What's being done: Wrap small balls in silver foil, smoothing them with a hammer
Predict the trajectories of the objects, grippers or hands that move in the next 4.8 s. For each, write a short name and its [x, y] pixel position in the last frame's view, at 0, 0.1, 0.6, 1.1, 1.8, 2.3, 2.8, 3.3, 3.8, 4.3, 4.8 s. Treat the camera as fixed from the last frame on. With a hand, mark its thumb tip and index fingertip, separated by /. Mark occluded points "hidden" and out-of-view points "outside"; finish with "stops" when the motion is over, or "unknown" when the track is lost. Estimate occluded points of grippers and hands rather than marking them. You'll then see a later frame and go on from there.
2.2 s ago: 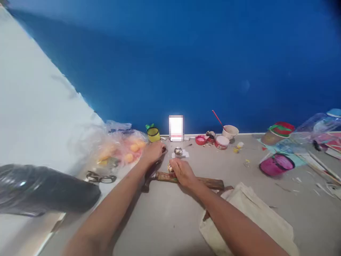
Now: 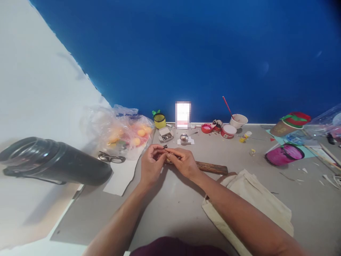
small yellow ball partly covered in silver: [167, 156] [168, 156] [171, 152] [165, 150] [165, 149] [166, 150] [165, 149] [167, 151] [169, 153] stops
left hand: [167, 153]/[162, 149] [168, 153]/[163, 149] [176, 157]/[173, 149] [170, 155]/[165, 146] [167, 150]/[168, 145] [165, 149]/[167, 147] [169, 154]/[166, 144] [172, 156]/[168, 146] [172, 157]/[171, 146] stops
right hand: [168, 155]/[163, 152] [168, 154]/[163, 151] [173, 146]/[171, 147] [171, 151]/[169, 149] [173, 150]/[172, 147] [173, 148]/[172, 146] [173, 152]/[171, 148] [174, 150]/[174, 148] [172, 152]/[173, 152] [172, 153]/[174, 152] [174, 152]/[176, 154]

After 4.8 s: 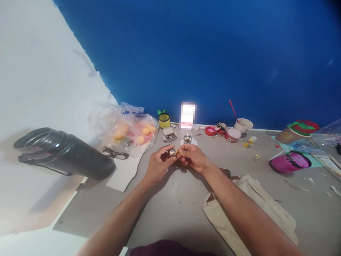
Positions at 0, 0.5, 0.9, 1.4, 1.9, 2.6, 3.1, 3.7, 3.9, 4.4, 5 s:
small yellow ball partly covered in silver: [173, 152] [173, 153] [173, 154] [173, 154] [165, 147] [145, 158] [148, 157] [155, 136] [162, 132] hidden hidden
claw hammer with wooden handle: [193, 167] [193, 167] [193, 167] [193, 167] [193, 167] [184, 157] [188, 155] [188, 169] [188, 169] [188, 168] [191, 170]
left hand: [177, 158]/[175, 147] [176, 158]/[176, 148] [176, 158]/[176, 149] [174, 158]/[174, 150] [169, 151]/[167, 141] [153, 164]/[154, 153] [154, 162]/[152, 152] [159, 134]/[159, 133] [168, 133]/[168, 136] [172, 136]/[171, 140] [173, 152]/[173, 150]
right hand: [178, 152]/[179, 154] [178, 153]/[179, 155] [175, 154]/[178, 155] [176, 154]/[177, 154] [178, 153]/[178, 151] [173, 155]/[173, 150] [176, 153]/[176, 148] [171, 168]/[172, 165] [171, 169]/[172, 164] [171, 169]/[172, 163] [177, 149]/[172, 148]

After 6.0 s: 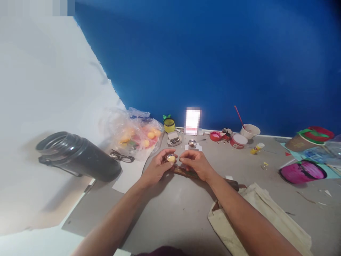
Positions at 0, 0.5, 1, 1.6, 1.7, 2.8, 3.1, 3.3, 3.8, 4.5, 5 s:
small yellow ball partly covered in silver: [171, 159] [173, 161] [172, 162] [174, 163] [173, 163] [173, 165] [173, 165] [174, 165] [165, 157] [157, 155] [147, 147]
claw hammer with wooden handle: [196, 176] [196, 176] [196, 176] [196, 176] [196, 176] [196, 176] [196, 176] [196, 176] [196, 176] [195, 159] [199, 161]
left hand: [175, 163]/[175, 152] [179, 166]/[176, 157] [178, 167]/[176, 156] [179, 169]/[176, 160] [179, 168]/[176, 160] [179, 169]/[176, 160] [178, 168]/[176, 159] [178, 169]/[176, 159] [171, 162]/[168, 150] [164, 157]/[163, 150] [153, 149]/[150, 146]
right hand: [179, 159]/[180, 160] [177, 164]/[179, 163] [181, 160]/[181, 159] [179, 163]/[179, 162] [179, 164]/[179, 162] [176, 164]/[178, 164] [175, 165]/[177, 164] [175, 165]/[179, 163] [179, 176]/[182, 169] [185, 155]/[184, 149] [185, 159]/[183, 150]

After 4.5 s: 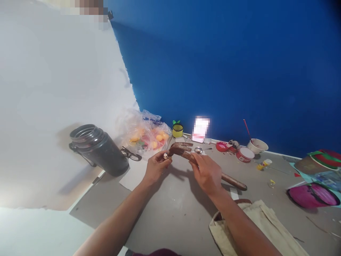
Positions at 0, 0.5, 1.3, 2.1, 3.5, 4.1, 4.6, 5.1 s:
small yellow ball partly covered in silver: [166, 156] [157, 147] hidden hidden [182, 162] [183, 161] [184, 163] [184, 164]
claw hammer with wooden handle: [202, 164] [205, 168] [198, 180] [196, 179] [203, 179] stops
left hand: [172, 159]/[171, 152] [163, 150]/[160, 147] [182, 144]/[186, 147] [183, 142]/[183, 146] [186, 160]/[189, 165] [187, 164]/[186, 155] [187, 166]/[186, 157] [187, 168]/[187, 159]
right hand: [193, 159]/[192, 154] [191, 164]/[190, 155] [183, 176]/[183, 171] [182, 176]/[183, 172] [190, 159]/[187, 163] [195, 159]/[192, 159] [192, 161]/[191, 162] [190, 163]/[189, 164]

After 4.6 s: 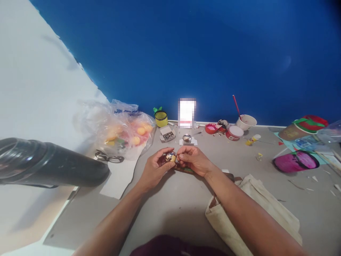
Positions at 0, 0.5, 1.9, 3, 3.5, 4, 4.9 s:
small yellow ball partly covered in silver: [170, 158] [171, 159] [170, 158] [169, 158] [169, 160] [168, 158] [184, 204]
left hand: [175, 162]/[173, 150] [174, 163]/[174, 153] [177, 163]/[171, 153] [177, 163]/[172, 153] [177, 166]/[173, 157] [176, 164]/[170, 156] [197, 219]/[195, 224]
right hand: [179, 156]/[178, 156] [177, 159]/[177, 158] [173, 158]/[176, 158] [173, 160]/[171, 160] [174, 161]/[168, 165] [173, 162]/[171, 163] [181, 163]/[180, 165]

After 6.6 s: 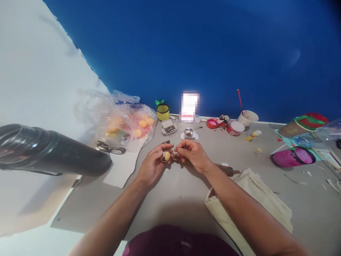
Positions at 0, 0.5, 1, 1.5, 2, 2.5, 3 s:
small yellow ball partly covered in silver: [166, 156] [167, 152] [170, 154] [170, 156] [163, 150] [141, 144] [149, 149]
claw hammer with wooden handle: [193, 163] [193, 163] [193, 163] [193, 163] [193, 164] [195, 150] [192, 151]
left hand: [167, 150]/[172, 148] [172, 154]/[170, 145] [174, 158]/[174, 148] [176, 160]/[176, 149] [166, 151]/[166, 141] [138, 139]/[143, 136] [147, 141]/[153, 142]
right hand: [176, 149]/[178, 150] [175, 152]/[177, 152] [174, 156]/[175, 155] [173, 157]/[175, 156] [176, 162]/[180, 157] [183, 147]/[182, 142] [182, 148]/[177, 140]

